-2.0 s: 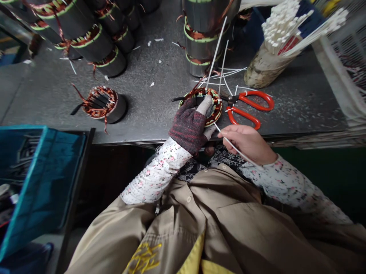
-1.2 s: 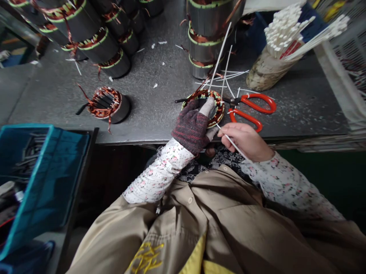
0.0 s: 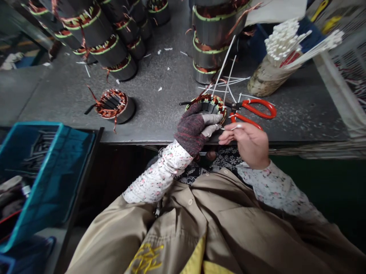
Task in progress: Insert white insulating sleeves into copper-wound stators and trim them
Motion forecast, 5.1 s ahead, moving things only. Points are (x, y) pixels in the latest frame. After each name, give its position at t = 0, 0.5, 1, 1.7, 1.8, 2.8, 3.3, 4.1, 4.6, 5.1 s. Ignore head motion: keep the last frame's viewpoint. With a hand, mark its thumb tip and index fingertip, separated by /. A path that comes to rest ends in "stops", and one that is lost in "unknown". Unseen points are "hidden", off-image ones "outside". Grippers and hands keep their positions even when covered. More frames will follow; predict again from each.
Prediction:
copper-wound stator: (206, 113) (205, 112) (205, 113) (207, 114) (206, 111) (212, 116) stops
red-handled scissors: (247, 111) (247, 111) (247, 111) (247, 111) (247, 111) (247, 114) (265, 125) (247, 131) (246, 123) (242, 129)
white insulating sleeve: (230, 129) (223, 127) (223, 129) (233, 129) (233, 124) (235, 109) stops
left hand: (218, 124)/(220, 119) (217, 126)/(223, 119) (216, 127)/(224, 121) (219, 128)/(223, 121) (220, 129)/(222, 112) (222, 131)/(196, 88) (221, 133)/(197, 90) stops
right hand: (231, 125)/(224, 130) (222, 127)/(226, 137) (224, 128)/(228, 138) (232, 126)/(232, 140) (244, 127)/(237, 138) (253, 123)/(247, 106) (250, 132)/(251, 112) (235, 131)/(228, 120) (239, 127)/(233, 110) (233, 125)/(227, 112)

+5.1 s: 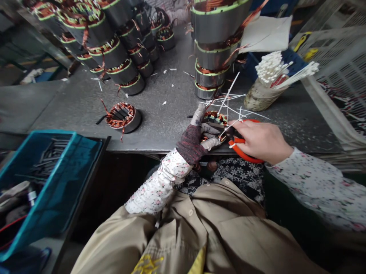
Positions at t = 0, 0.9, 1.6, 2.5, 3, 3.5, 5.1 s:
red-handled scissors: (240, 141) (239, 144) (248, 143) (243, 145) (251, 138) (253, 133) (259, 126)
left hand: (222, 143)/(201, 105) (221, 142)/(202, 105) (218, 140)/(200, 106) (220, 141)/(204, 106) (221, 148)/(215, 137) (221, 148)/(214, 137) (196, 75)/(193, 48)
right hand: (232, 137)/(227, 125) (229, 141)/(225, 126) (234, 143)/(232, 130) (235, 144)/(232, 133) (244, 137)/(243, 126) (244, 132)/(241, 123) (252, 135)/(252, 131)

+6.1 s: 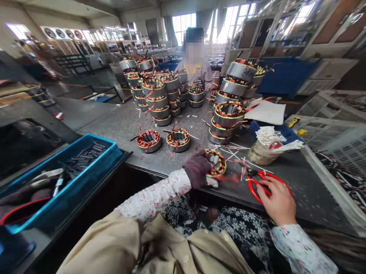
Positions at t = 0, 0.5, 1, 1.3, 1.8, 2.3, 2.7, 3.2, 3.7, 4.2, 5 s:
copper-wound stator: (223, 130) (214, 168) (216, 167) (215, 168) (215, 167) (215, 166) (216, 166) (216, 166) (216, 166) (216, 166) (220, 165)
white insulating sleeve: hidden hidden hidden hidden (274, 141) (239, 196) (238, 201) (239, 197) (231, 182) (227, 180) (229, 156)
right hand: (257, 185)/(257, 183) (258, 184)/(258, 184) (238, 182)/(239, 174) (241, 157)/(242, 160) (272, 140)/(274, 144) (245, 206)/(239, 202) (248, 221)/(244, 226) (245, 208)/(239, 211) (234, 183)/(231, 187) (230, 183)/(233, 195) (227, 170)/(225, 169)

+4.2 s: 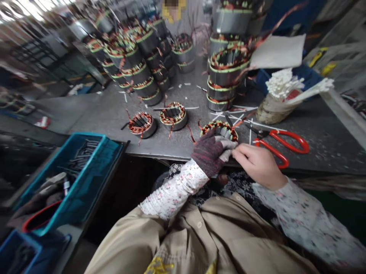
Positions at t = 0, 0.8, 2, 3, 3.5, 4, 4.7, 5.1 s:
white insulating sleeve: (233, 150) (233, 122) (244, 119) (242, 122) stops
white insulating sleeve: hidden hidden (312, 90) (238, 145) (246, 159) (247, 158) (237, 147) (245, 148)
left hand: (233, 150)/(237, 146) (232, 153)/(233, 140) (231, 152)/(227, 147) (234, 150)/(231, 124) (233, 150)/(231, 126) (233, 151)/(232, 126) (233, 146)/(237, 141) (233, 146)/(231, 142)
right hand: (237, 152)/(242, 164) (232, 138)/(230, 138) (311, 87)/(309, 95) (250, 158)/(243, 161) (261, 168)/(257, 174) (257, 162)/(253, 170) (232, 146)/(239, 153) (250, 156)/(246, 168)

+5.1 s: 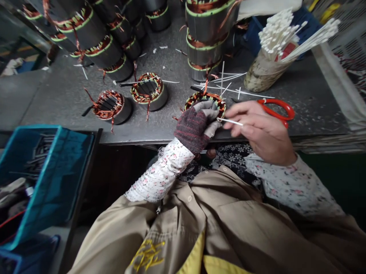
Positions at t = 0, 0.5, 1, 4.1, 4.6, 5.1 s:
copper-wound stator: (205, 110) (207, 111) (213, 111) stops
white insulating sleeve: (225, 91) (228, 85) (231, 80) (210, 87) stops
white insulating sleeve: (232, 122) (242, 70) (216, 92) (222, 73) stops
left hand: (219, 122)/(217, 118) (225, 129)/(223, 123) (199, 126)/(206, 121) (221, 129)/(222, 103) (223, 130)/(226, 104) (222, 129)/(225, 103)
right hand: (237, 131)/(232, 145) (228, 81)/(224, 99) (220, 130)/(211, 125) unknown

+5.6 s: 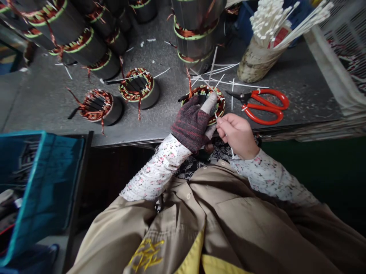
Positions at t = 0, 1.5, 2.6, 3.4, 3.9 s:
white insulating sleeve: (225, 135) (233, 143) (231, 138) (223, 120) (222, 124)
left hand: (218, 125)/(221, 95) (219, 127)/(222, 95) (218, 127)/(217, 94) (219, 122)/(224, 114) (219, 122)/(224, 115)
right hand: (214, 117)/(220, 130) (222, 128)/(225, 135) (213, 125)/(223, 127) (222, 121)/(221, 129) unknown

